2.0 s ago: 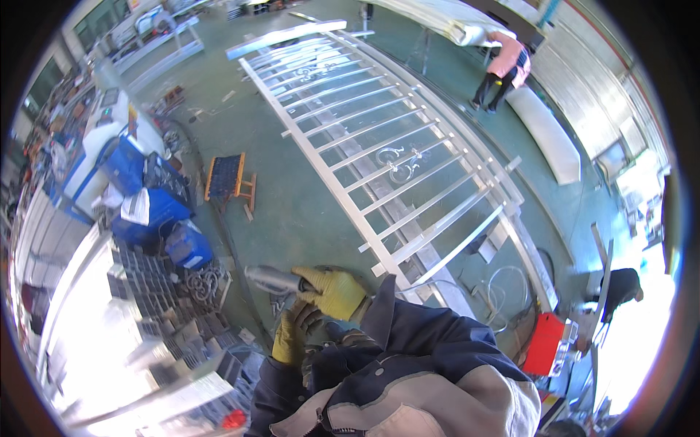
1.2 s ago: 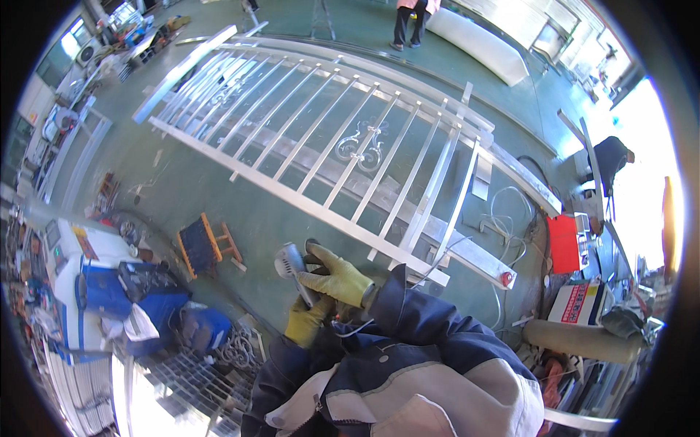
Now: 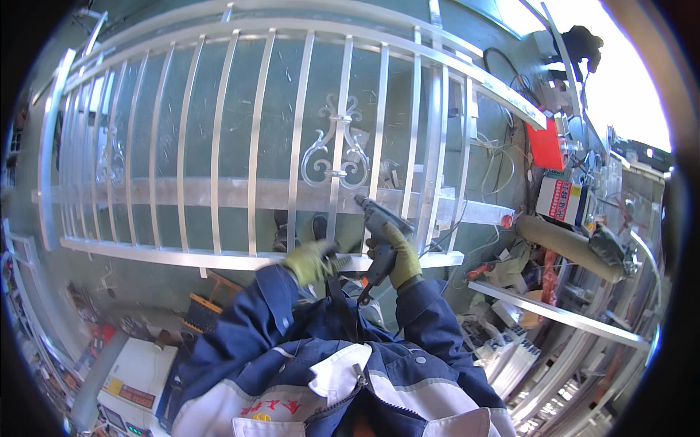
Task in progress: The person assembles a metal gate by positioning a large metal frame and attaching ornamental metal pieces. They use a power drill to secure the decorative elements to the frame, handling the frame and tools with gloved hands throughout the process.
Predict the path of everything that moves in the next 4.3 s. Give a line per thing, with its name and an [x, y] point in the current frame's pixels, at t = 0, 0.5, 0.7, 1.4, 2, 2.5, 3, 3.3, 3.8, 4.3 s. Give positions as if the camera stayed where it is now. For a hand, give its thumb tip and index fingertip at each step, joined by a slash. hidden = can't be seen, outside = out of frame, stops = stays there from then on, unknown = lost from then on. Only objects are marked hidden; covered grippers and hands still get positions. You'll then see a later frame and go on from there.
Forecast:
grey-blue corded power drill: [383, 221] [371, 199] [364, 197] [351, 194] [348, 193] [355, 197] [363, 201] [367, 198] [357, 200] [351, 198]
left hand: [346, 264]/[339, 248] [321, 161]/[308, 138] [322, 149]/[314, 126] [322, 152]/[318, 148] [322, 158]/[315, 150] [323, 151]/[318, 145] stops
right hand: [391, 227]/[386, 225] [367, 204]/[376, 200] [358, 203]/[371, 195] [342, 206]/[362, 188] [340, 204]/[359, 185] [349, 214]/[371, 191] [354, 216]/[373, 195] [357, 213]/[373, 196] [352, 220]/[367, 189] [351, 219]/[360, 182]

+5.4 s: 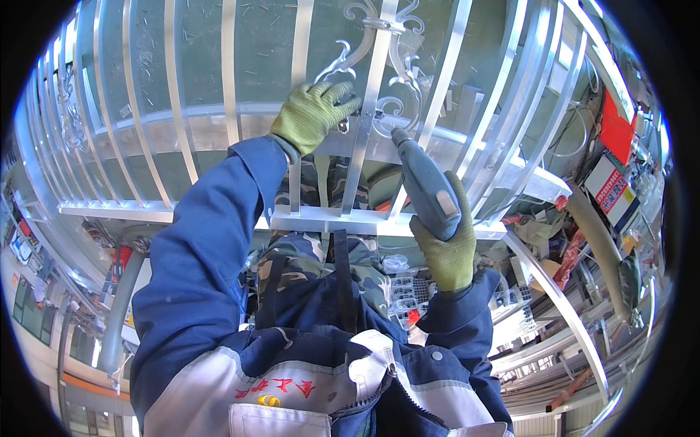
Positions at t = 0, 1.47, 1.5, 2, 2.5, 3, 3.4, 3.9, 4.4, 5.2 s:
grey-blue corded power drill: [428, 186] [430, 186] [430, 186] [431, 186] [429, 182] [424, 178] [414, 171] [415, 176] [407, 174] [388, 171]
left hand: [329, 110]/[357, 97] [340, 110]/[328, 102] [341, 111]/[329, 99] [358, 124]/[358, 105] [354, 122]/[357, 106] [357, 120]/[356, 107] [356, 123]/[356, 105] [353, 116]/[348, 107] [353, 115]/[349, 105] [360, 121]/[343, 120]
right hand: [416, 221]/[449, 177] [417, 215]/[447, 176] [417, 215]/[447, 176] [418, 214]/[447, 177] [417, 211]/[444, 175] [412, 206]/[439, 169] [400, 198]/[430, 161] [401, 204]/[433, 167] [394, 204]/[427, 164] [384, 206]/[413, 158]

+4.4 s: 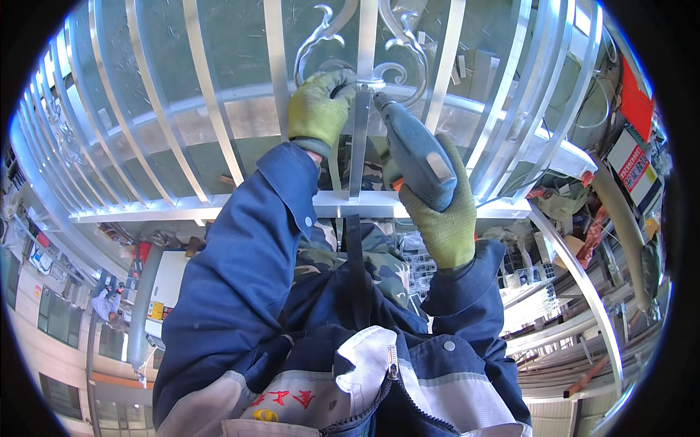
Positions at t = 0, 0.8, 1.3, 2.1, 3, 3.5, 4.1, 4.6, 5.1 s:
grey-blue corded power drill: [418, 153] [395, 150] [397, 149] [392, 152] [406, 166] [452, 38] [437, 20] [422, 7] [411, 9]
left hand: [353, 88]/[347, 78] [361, 95]/[342, 95] [360, 96]/[346, 99] [357, 97]/[346, 100] [356, 93]/[346, 92] [358, 95]/[347, 94] outside outside outside
right hand: [403, 189]/[441, 140] [391, 192]/[423, 134] [395, 188]/[425, 130] [393, 193]/[416, 130] [407, 210]/[439, 144] [434, 86]/[478, 32] [426, 61]/[461, 15] [416, 45]/outside [418, 41]/outside

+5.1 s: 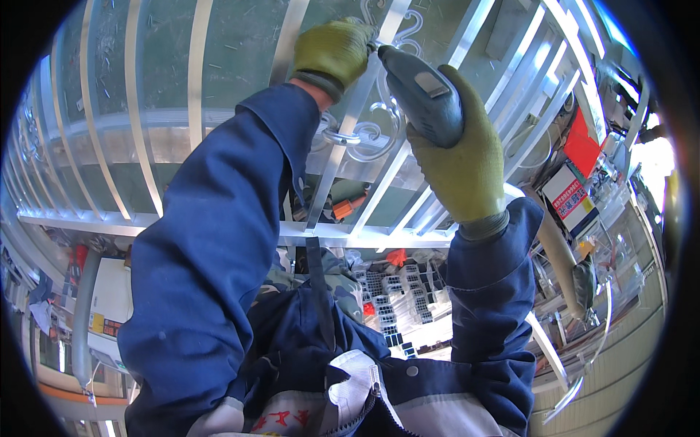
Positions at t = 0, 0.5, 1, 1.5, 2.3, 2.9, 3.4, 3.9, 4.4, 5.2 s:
grey-blue corded power drill: [422, 96] [426, 82] [490, 220] [381, 307] [89, 379] [27, 264] [19, 212] [29, 178] stops
left hand: [365, 41]/[369, 34] [365, 38]/[363, 32] [339, 41]/[352, 16] [252, 217]/[245, 196] [158, 264]/[158, 256] [78, 232]/[81, 224] [43, 144]/[46, 138] [47, 127]/[49, 122] [48, 130]/[50, 124] [48, 133]/[51, 128]
right hand: [418, 126]/[448, 70] [426, 114]/[447, 58] [473, 260]/[516, 205] [386, 327]/[421, 298] [116, 395]/[72, 380] [39, 287]/[24, 249] [24, 237]/[20, 199] [31, 200]/[28, 164] [33, 199]/[25, 164] [30, 194]/[23, 161]

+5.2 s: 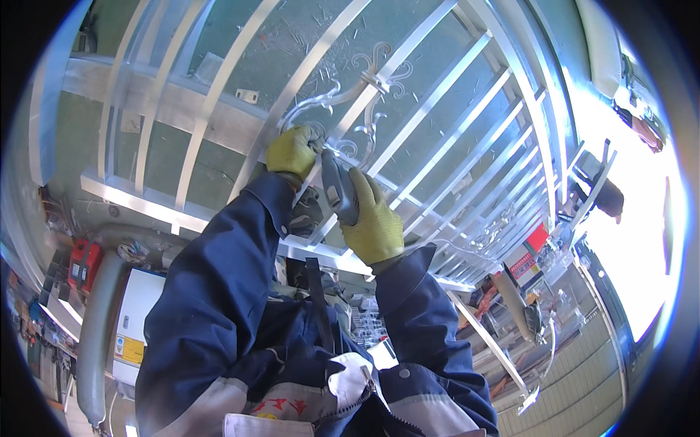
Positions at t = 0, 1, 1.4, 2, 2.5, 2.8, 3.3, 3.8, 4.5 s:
grey-blue corded power drill: [339, 189] [416, 123] [410, 116] [403, 105] [449, 249] [426, 282] [452, 322] [447, 336] [419, 346]
left hand: [317, 137]/[314, 132] [367, 70]/[351, 67] [366, 70]/[352, 65] [359, 70]/[337, 65] [350, 60]/[331, 56] [256, 118]/[259, 125] [284, 226]/[280, 218] [428, 319]/[419, 311] [463, 284]/[467, 281]
right hand: [346, 213]/[353, 166] [406, 147]/[435, 115] [405, 139]/[429, 101] [405, 128]/[413, 90] [431, 274]/[464, 249] [408, 297]/[438, 277] [439, 339]/[447, 316] [443, 342]/[444, 332] [419, 356]/[417, 349]

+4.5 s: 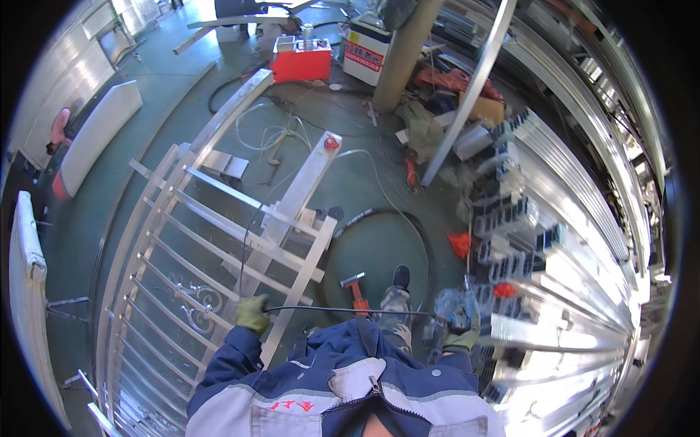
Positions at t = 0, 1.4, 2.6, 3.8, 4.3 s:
grey-blue corded power drill: [456, 309] [412, 99] [375, 76] [321, 50] [312, 51]
left hand: [267, 310]/[266, 301] [271, 182]/[280, 178] outside [299, 19]/[299, 19] [279, 44]/[278, 47]
right hand: [477, 311]/[470, 305] [423, 96]/[414, 104] [373, 72]/[369, 76] [326, 44]/[325, 50] [317, 45]/[316, 49]

